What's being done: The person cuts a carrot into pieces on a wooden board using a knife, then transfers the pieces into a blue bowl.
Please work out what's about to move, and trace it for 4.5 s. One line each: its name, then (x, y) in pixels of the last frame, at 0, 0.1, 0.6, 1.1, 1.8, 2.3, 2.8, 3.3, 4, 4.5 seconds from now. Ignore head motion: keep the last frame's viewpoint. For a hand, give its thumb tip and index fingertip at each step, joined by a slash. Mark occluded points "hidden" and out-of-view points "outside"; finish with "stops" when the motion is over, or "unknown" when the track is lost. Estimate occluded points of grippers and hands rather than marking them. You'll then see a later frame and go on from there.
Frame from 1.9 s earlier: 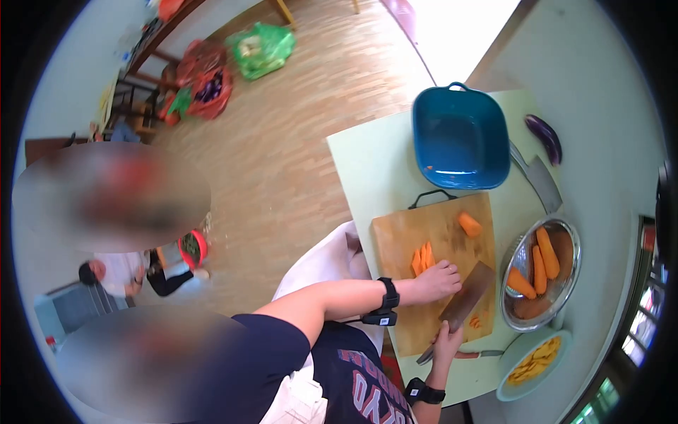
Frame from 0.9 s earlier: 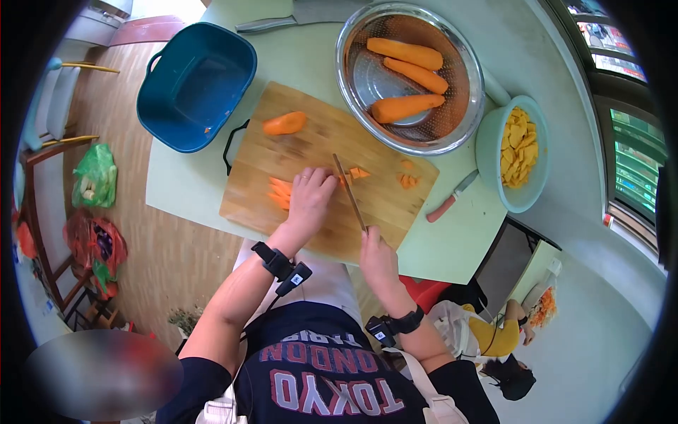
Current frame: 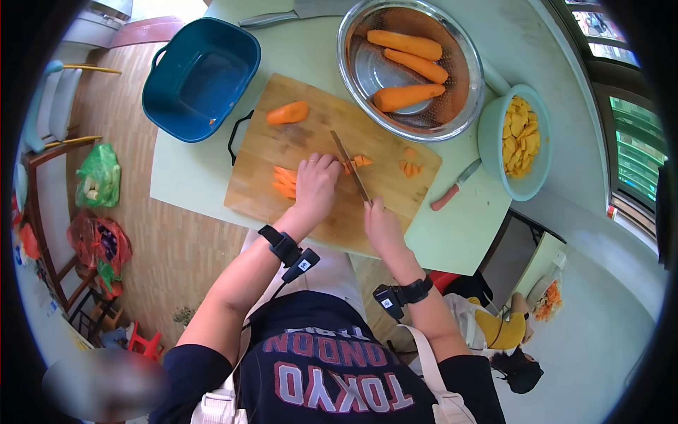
steel cleaver: (352, 169) (356, 167) (348, 182) (352, 171) (359, 180) (339, 173) (332, 180) (361, 190) (345, 164) (345, 167)
carrot strips: (285, 181) (285, 181) (285, 181) (285, 181) (285, 181) (285, 181) (301, 188) (328, 175) (332, 172) (334, 168)
left hand: (333, 176)/(338, 172) (334, 173)/(338, 170) (330, 172)/(331, 170) (333, 176)/(333, 175) (312, 167)/(313, 165) (325, 173)/(327, 171) (291, 184)/(296, 175) (322, 172)/(320, 168) (321, 182)/(320, 180) (323, 178)/(324, 177)
right hand: (364, 204)/(373, 209) (370, 201)/(378, 203) (361, 220)/(369, 221) (362, 204)/(373, 203) (369, 219)/(378, 221) (351, 209)/(361, 213) (347, 217)/(356, 221) (369, 229)/(376, 233) (351, 205)/(357, 210) (354, 210)/(363, 215)

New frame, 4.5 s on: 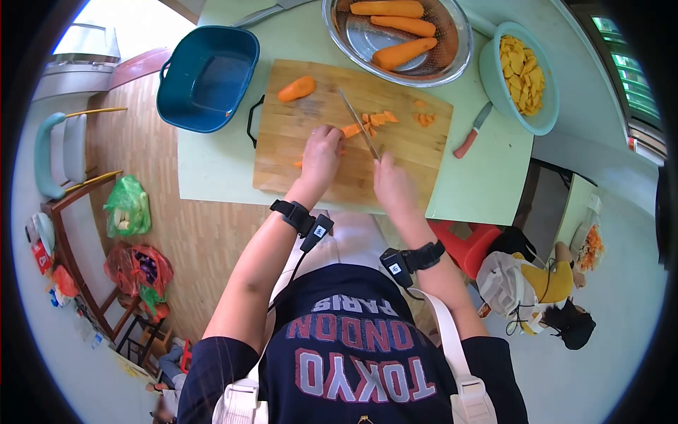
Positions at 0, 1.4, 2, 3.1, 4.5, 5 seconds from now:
steel cleaver: (359, 125) (343, 119) (350, 116) (348, 110) (362, 139) (376, 147)
carrot strips: (350, 130) (348, 129) (345, 128) (340, 133) (329, 150) (331, 142)
left hand: (341, 140)/(341, 139) (338, 143)/(345, 134) (340, 136)/(339, 134) (331, 138)/(329, 137) (321, 159)/(320, 151) (325, 145)/(323, 142)
right hand: (376, 163)/(386, 168) (366, 161)/(371, 159) (367, 154)/(377, 157) (361, 146)/(370, 147) (380, 174)/(388, 176) (393, 183)/(400, 185)

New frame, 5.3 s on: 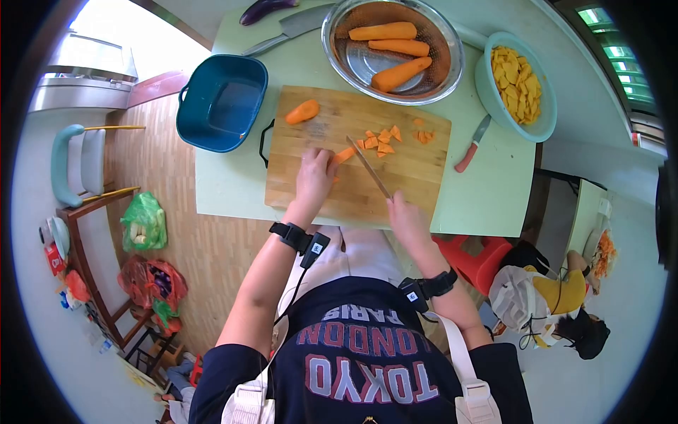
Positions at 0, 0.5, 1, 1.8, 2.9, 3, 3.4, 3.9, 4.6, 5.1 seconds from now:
steel cleaver: (370, 170) (367, 168) (357, 146) (355, 161) (349, 166) (350, 167) (354, 162) (355, 184) (349, 167) (352, 185)
carrot strips: (343, 156) (349, 154) (350, 154) (349, 153) (345, 156) (345, 157) (339, 166) (341, 162) (336, 168) (336, 166)
left hand: (334, 161)/(332, 157) (343, 164)/(345, 162) (342, 164)/(345, 161) (343, 163)/(344, 158) (339, 165)/(341, 159) (340, 166)/(342, 161) (326, 165)/(325, 163) (335, 170)/(335, 167) (325, 178)/(322, 175) (331, 173)/(331, 171)
right hand: (388, 202)/(397, 202) (387, 202)/(393, 203) (374, 177)/(382, 179) (372, 190)/(382, 193) (370, 197)/(380, 200) (371, 198)/(380, 200) (370, 192)/(380, 193) (374, 216)/(380, 215) (369, 198)/(377, 198) (375, 214)/(377, 210)

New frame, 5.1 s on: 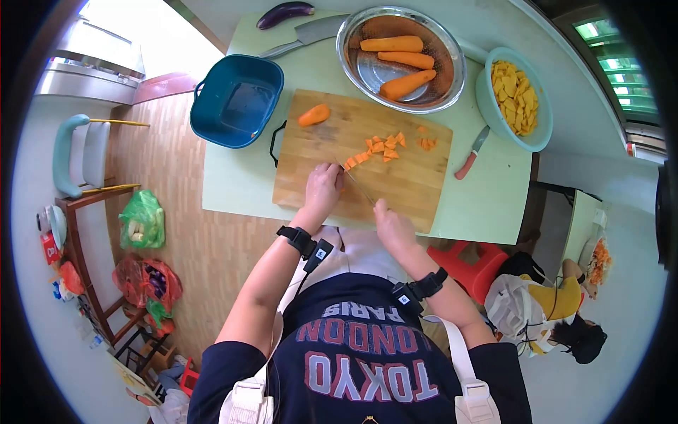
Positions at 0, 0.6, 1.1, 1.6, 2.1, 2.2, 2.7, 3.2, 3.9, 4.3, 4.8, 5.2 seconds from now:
steel cleaver: (359, 187) (356, 183) (351, 188) (377, 179) (368, 186) (368, 185) (355, 166) (362, 188) (358, 191) (355, 188) (349, 181) (357, 185)
carrot strips: (344, 167) (337, 191) (329, 196) (342, 170) (344, 168) (344, 167) (344, 168) (344, 167) (340, 171) (338, 171) (338, 172) (336, 178)
left hand: (340, 174)/(339, 172) (329, 181)/(329, 174) (320, 205)/(320, 194) (331, 176)/(325, 174) (339, 179)/(337, 173) (340, 180)/(338, 174) (341, 178)/(339, 177) (339, 176)/(340, 171) (337, 181)/(335, 177) (335, 181)/(335, 177) (335, 181)/(336, 177) (331, 191)/(328, 184)
right hand: (380, 215)/(382, 211) (376, 207)/(379, 204) (373, 213)/(379, 212) (396, 211)/(403, 210) (388, 215)/(392, 213) (390, 216)/(392, 213) (376, 196)/(383, 195) (387, 218)/(387, 213) (382, 215)/(385, 211) (379, 219)/(386, 218) (370, 208)/(378, 208) (378, 214)/(386, 213)

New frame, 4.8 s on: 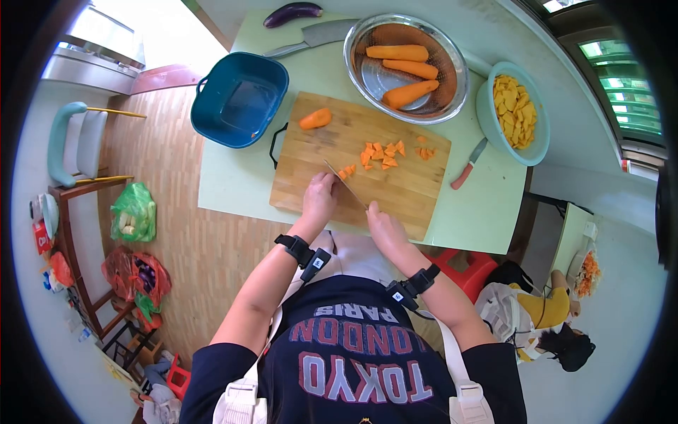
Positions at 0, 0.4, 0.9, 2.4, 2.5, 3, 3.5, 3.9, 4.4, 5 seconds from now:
steel cleaver: (347, 187) (355, 191) (348, 198) (408, 190) (400, 189) (353, 171) (310, 129) (389, 173) (396, 194) (383, 184)
thick carrot chunk: (316, 119) (316, 119) (316, 119) (316, 119) (316, 119) (316, 119) (317, 119) (318, 119) (354, 169) (354, 163)
diced carrot pieces: (381, 154) (381, 154) (381, 154) (370, 165) (371, 167) (343, 155) (245, 110) (233, 104) stops
left hand: (334, 186)/(335, 182) (329, 196)/(327, 188) (330, 189)/(329, 186) (375, 162)/(368, 137) (379, 171)/(374, 146) (360, 155)/(350, 138) (236, 92)/(234, 86) (316, 129)/(312, 111) (354, 175)/(349, 159) (346, 162)/(344, 160)
right hand: (368, 214)/(375, 214) (376, 221)/(383, 220) (371, 223)/(377, 222) (410, 211)/(406, 220) (400, 211)/(397, 219) (353, 194)/(352, 202) (321, 154)/(327, 165) (392, 198)/(392, 208) (399, 222)/(403, 229) (395, 221)/(401, 224)

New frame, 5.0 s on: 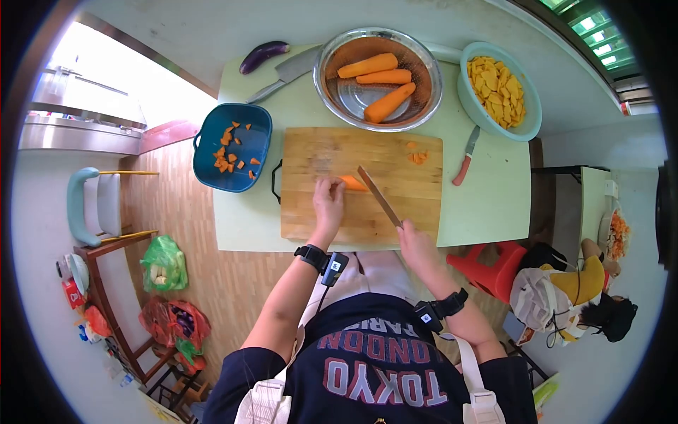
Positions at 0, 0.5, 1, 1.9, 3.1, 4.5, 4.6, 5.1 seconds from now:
steel cleaver: (380, 197) (353, 190) (355, 188) (337, 177) (387, 168) (378, 205) (373, 204) (364, 195)
thick carrot chunk: (351, 183) (350, 183) (352, 183) (354, 182) (354, 182) (343, 198) (347, 205) (357, 202)
left hand: (342, 184)/(339, 183) (341, 184)/(337, 183) (341, 183)/(338, 184) (322, 173)/(317, 172) (303, 162)/(304, 147) (343, 202)/(334, 192) (337, 198)/(328, 194) (352, 206)/(347, 205)
right hand: (399, 231)/(406, 232) (388, 223)/(389, 219) (389, 220)/(391, 216) (374, 203)/(376, 199) (405, 198)/(412, 199) (399, 232)/(405, 233) (393, 232)/(400, 232) (387, 224)/(391, 221)

